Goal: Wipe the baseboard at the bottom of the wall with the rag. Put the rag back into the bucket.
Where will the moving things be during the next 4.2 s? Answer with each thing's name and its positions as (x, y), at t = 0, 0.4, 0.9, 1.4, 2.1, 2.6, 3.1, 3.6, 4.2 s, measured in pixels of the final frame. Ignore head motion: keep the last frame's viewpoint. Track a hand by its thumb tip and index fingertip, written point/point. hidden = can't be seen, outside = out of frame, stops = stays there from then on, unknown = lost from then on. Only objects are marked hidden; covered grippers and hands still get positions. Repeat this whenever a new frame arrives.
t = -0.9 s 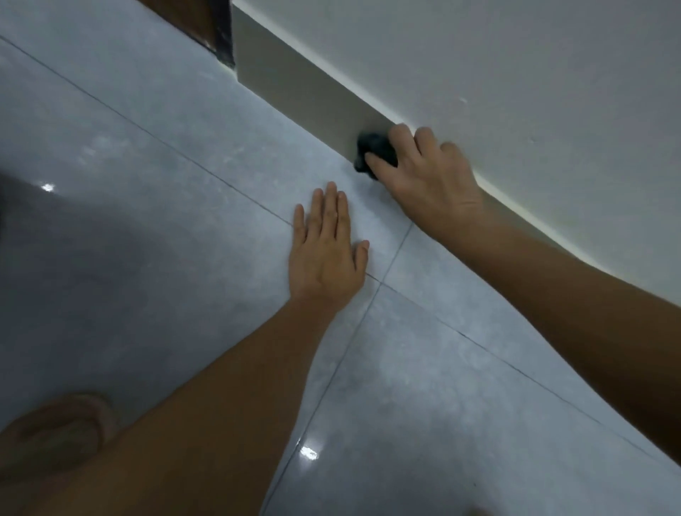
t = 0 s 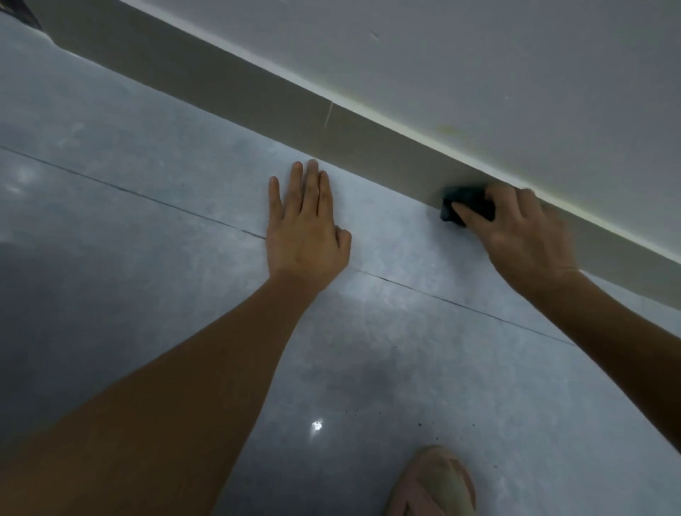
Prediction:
dark green rag: (467, 204) (449, 193) (468, 223) (507, 7) hidden hidden hidden hidden hidden
left hand: (339, 217)/(317, 163) (386, 233)/(357, 179) (405, 193)/(406, 211) outside unknown
right hand: (499, 231)/(470, 195) (480, 219)/(458, 188) (467, 235)/(471, 201) unknown

